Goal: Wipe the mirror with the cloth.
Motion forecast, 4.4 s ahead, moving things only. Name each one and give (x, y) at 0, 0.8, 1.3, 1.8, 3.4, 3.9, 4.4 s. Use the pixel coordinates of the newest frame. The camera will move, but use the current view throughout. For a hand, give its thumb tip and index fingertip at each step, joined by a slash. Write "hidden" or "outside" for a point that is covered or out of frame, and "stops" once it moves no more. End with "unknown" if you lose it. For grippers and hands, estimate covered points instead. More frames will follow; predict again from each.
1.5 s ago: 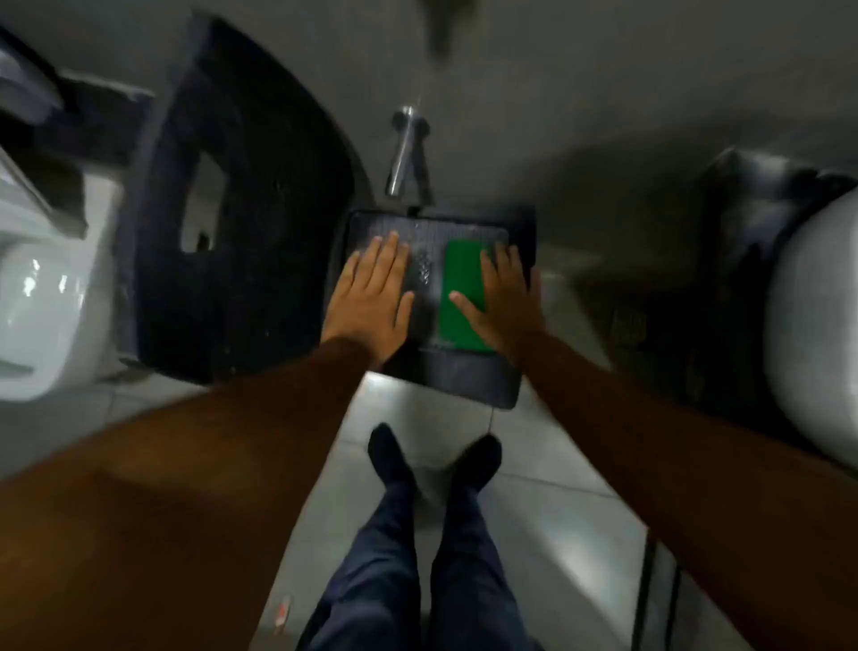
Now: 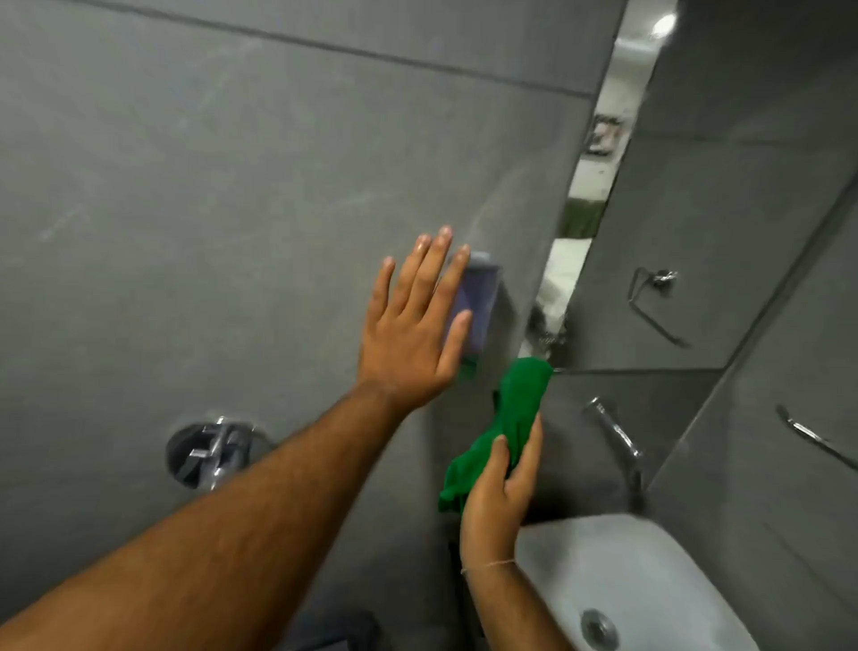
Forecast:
green cloth: (501, 430) (560, 321) (600, 197) outside (738, 331) (723, 371) (504, 524)
left hand: (473, 289)/(462, 228) (569, 151)/(579, 76) (571, 155)/(580, 81) (583, 134)/(589, 67) (552, 161)/(550, 95) (571, 161)/(574, 87) (377, 481)/(385, 437)
right hand: (507, 436)/(540, 410) (541, 348)/(556, 323) (575, 221)/(602, 180) outside (722, 338)/(752, 342) (745, 368)/(748, 375) (486, 533)/(494, 508)

